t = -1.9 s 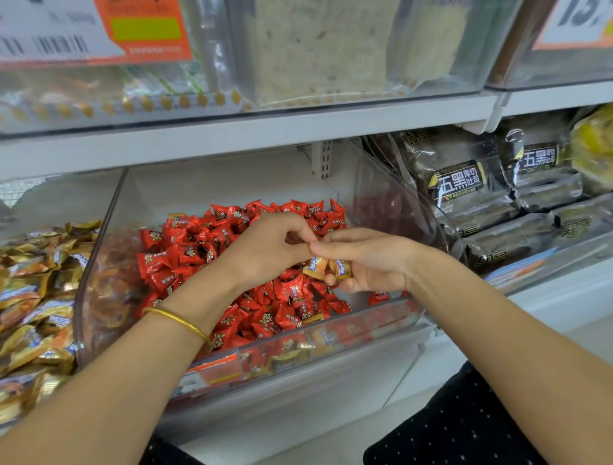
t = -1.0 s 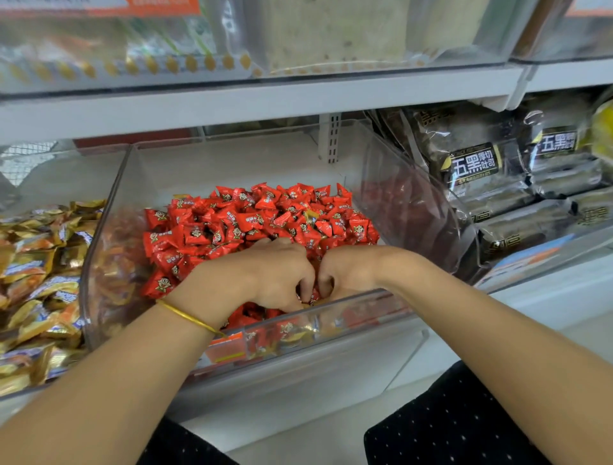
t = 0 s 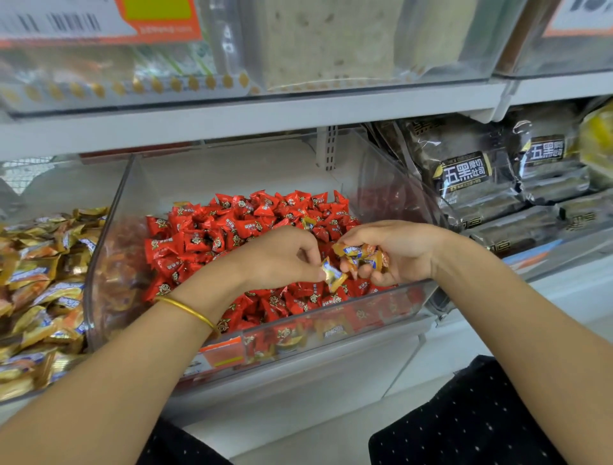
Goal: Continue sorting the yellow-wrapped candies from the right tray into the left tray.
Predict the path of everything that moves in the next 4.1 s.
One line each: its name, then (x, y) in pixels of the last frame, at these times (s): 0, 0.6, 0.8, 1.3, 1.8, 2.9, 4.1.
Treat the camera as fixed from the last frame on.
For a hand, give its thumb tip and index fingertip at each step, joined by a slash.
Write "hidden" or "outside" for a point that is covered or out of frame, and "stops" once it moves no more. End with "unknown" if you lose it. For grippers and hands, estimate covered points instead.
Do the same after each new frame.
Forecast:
handful of yellow-wrapped candies: (362, 256) (366, 234) (371, 230) (346, 223) hidden (353, 216) (357, 190)
yellow-wrapped candies: hidden hidden hidden (334, 241) hidden hidden (334, 224)
left hand: (329, 276)/(320, 274) (338, 298)/(338, 297) (335, 330)/(341, 316) (330, 252)/(336, 235) (309, 259)/(309, 247) (344, 260)/(351, 235) (335, 229)/(329, 226)
right hand: (337, 248)/(336, 253) (341, 222)/(348, 220) (346, 215)/(350, 221) (330, 212)/(324, 205) (341, 231)/(331, 231) (353, 206)/(354, 208) (354, 186)/(354, 184)

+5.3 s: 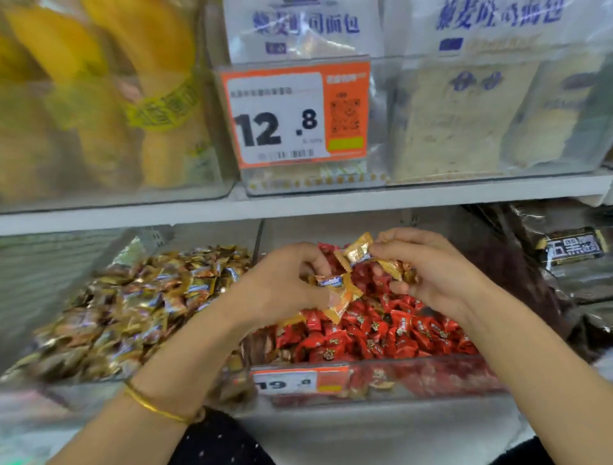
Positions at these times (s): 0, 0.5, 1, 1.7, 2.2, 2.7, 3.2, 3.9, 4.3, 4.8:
handful of yellow-wrapped candies: hidden hidden hidden (365, 298) (399, 272) (407, 269) (415, 267) (443, 283) (439, 269) (422, 256)
left hand: (342, 300)/(330, 283) (161, 275)/(169, 244) (361, 265)/(370, 250) (357, 310)/(360, 267) (375, 300)/(395, 281) (359, 305)/(364, 270) (361, 305)/(363, 268) (385, 295)/(386, 270) (367, 296)/(360, 267) (362, 293)/(350, 269)
right hand: (363, 253)/(368, 246) (184, 247)/(221, 233) (417, 246)/(399, 241) (376, 303)/(368, 290) (394, 279)/(386, 280) (420, 256)/(415, 264) (405, 277)/(395, 277) (432, 269)/(441, 271) (430, 245)/(428, 247) (428, 254)/(409, 253)

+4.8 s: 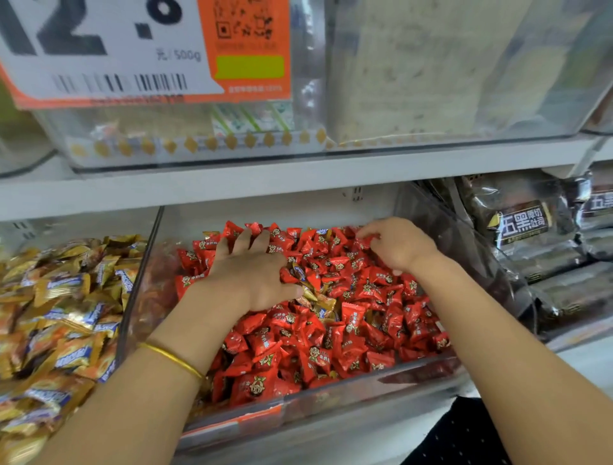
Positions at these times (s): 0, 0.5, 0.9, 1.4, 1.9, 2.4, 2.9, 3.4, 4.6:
handful of yellow-wrapped candies: (369, 237) (352, 224) (339, 215) (393, 311) (384, 308) (384, 260) (384, 268) (363, 307) (377, 284)
left hand: (303, 286)/(289, 256) (305, 278)/(293, 251) (304, 277)/(297, 246) (344, 321)/(350, 324) (349, 326)/(339, 329) (351, 296)/(364, 283) (346, 325)/(343, 332) (347, 282)/(351, 291) (323, 282)/(338, 289)
right hand: (375, 233)/(354, 232) (328, 221)/(319, 214) (335, 216)/(344, 223) (377, 307)/(370, 311) (378, 329)/(359, 315) (379, 259)/(387, 255) (376, 278)/(371, 276) (362, 315)/(363, 305) (352, 272)/(342, 262)

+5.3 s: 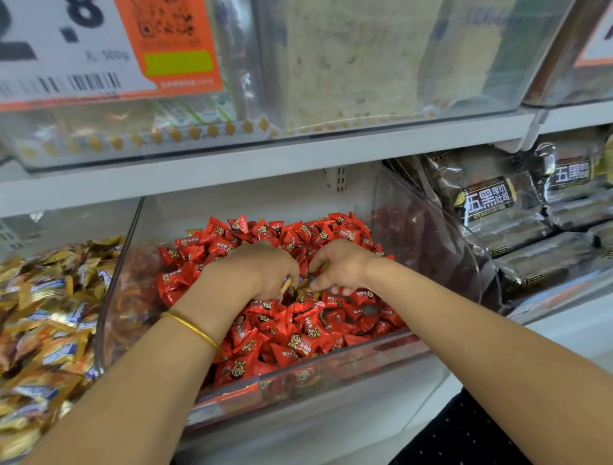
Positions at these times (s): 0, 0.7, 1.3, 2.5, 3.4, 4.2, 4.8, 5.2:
handful of yellow-wrapped candies: (318, 276) (307, 285) (321, 286) hidden hidden hidden hidden hidden
handful of yellow-wrapped candies: (286, 285) (277, 261) (274, 240) hidden hidden hidden hidden hidden
handful of yellow-wrapped candies: hidden hidden hidden hidden hidden (314, 258) (363, 256) (363, 266)
left hand: (285, 294)/(302, 277) (283, 262)/(284, 259) (281, 225)/(282, 224) outside (291, 302)/(284, 249) (285, 310)/(280, 263) (321, 329)/(342, 300) (288, 326)/(302, 321)
right hand: (310, 288)/(307, 272) (310, 291)/(292, 271) (317, 296)/(306, 275) (37, 245)/(76, 231) (337, 244)/(312, 239) (322, 252)/(311, 246) (324, 238)/(336, 247) (323, 308)/(321, 296)

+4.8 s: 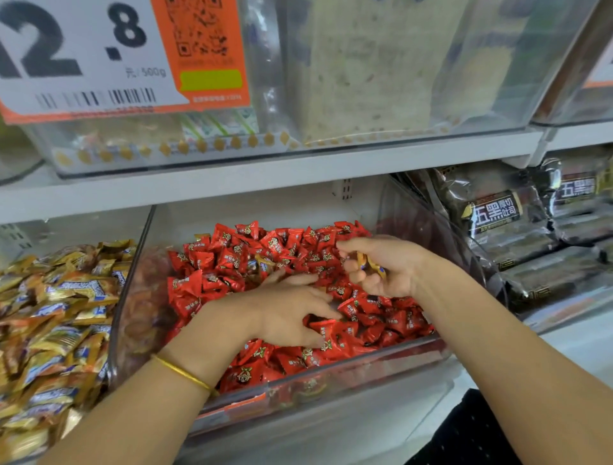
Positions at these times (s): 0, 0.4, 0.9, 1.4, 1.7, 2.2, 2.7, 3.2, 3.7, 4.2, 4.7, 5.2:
handful of yellow-wrapped candies: (370, 265) (369, 275) (369, 288) (372, 287) (338, 314) (374, 282) (369, 282) (333, 311) (358, 256) (362, 250) (362, 246) (109, 269)
handful of yellow-wrapped candies: hidden hidden hidden hidden hidden (324, 310) (313, 303) (312, 293) (331, 304) (330, 311) (313, 258) (42, 299)
left hand: (327, 337)/(348, 308) (294, 333)/(308, 328) (305, 327)/(300, 326) (315, 318)/(301, 319) (307, 326)/(322, 304) (309, 322)/(321, 314) (312, 302)/(301, 306) (304, 291)/(324, 278) (342, 317)/(337, 300) (343, 316)/(338, 301) (332, 247)/(320, 236) (70, 274)/(32, 278)
right hand: (331, 247)/(343, 256) (328, 316)/(326, 304) (347, 292)/(353, 278) (340, 271)/(335, 279) (335, 328)/(335, 314) (347, 275)/(340, 271) (337, 294)/(335, 285) (334, 322)/(325, 309) (337, 251)/(350, 248) (340, 244)/(352, 242) (344, 236)/(352, 235) (65, 274)/(79, 265)

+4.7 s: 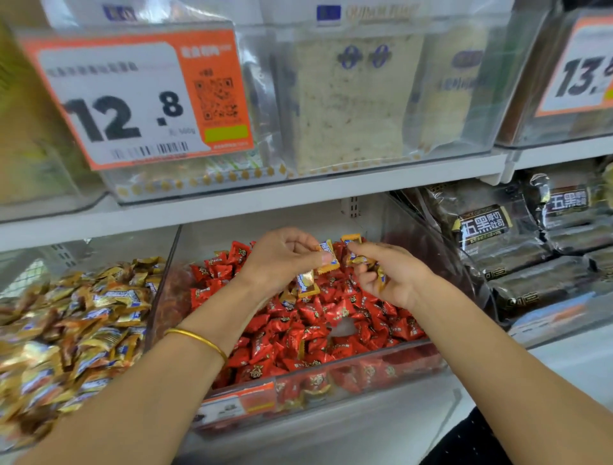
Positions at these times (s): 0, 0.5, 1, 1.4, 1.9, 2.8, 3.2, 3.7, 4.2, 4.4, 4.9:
handful of yellow-wrapped candies: (362, 258) (147, 276) hidden hidden hidden hidden hidden hidden hidden hidden hidden
handful of yellow-wrapped candies: (316, 269) (94, 302) hidden hidden hidden hidden hidden hidden hidden hidden hidden
handful of yellow-wrapped candies: hidden hidden hidden hidden (304, 285) (327, 260) (326, 260) (324, 260) (324, 280) (311, 292) (326, 270)
yellow-wrapped candies: hidden hidden hidden hidden hidden (284, 266) (273, 237) hidden hidden hidden (273, 272)
left hand: (332, 259)/(322, 249) (116, 282)/(88, 284) (149, 266)/(171, 254) (303, 329)/(299, 295) (295, 285)/(287, 268) (284, 260)/(288, 248) (277, 246)/(272, 230) (283, 274)/(292, 267) (279, 265)/(285, 267) (281, 294)/(285, 274) (274, 238)/(275, 249)
right hand: (345, 249)/(352, 248) (114, 280)/(125, 273) (238, 254)/(220, 242) (305, 325)/(293, 302) (299, 292)/(296, 280) (324, 268)/(330, 262) (309, 289)/(317, 287) (320, 264)/(322, 263) (315, 294)/(311, 292) (298, 303)/(307, 300) (323, 267)/(316, 258)

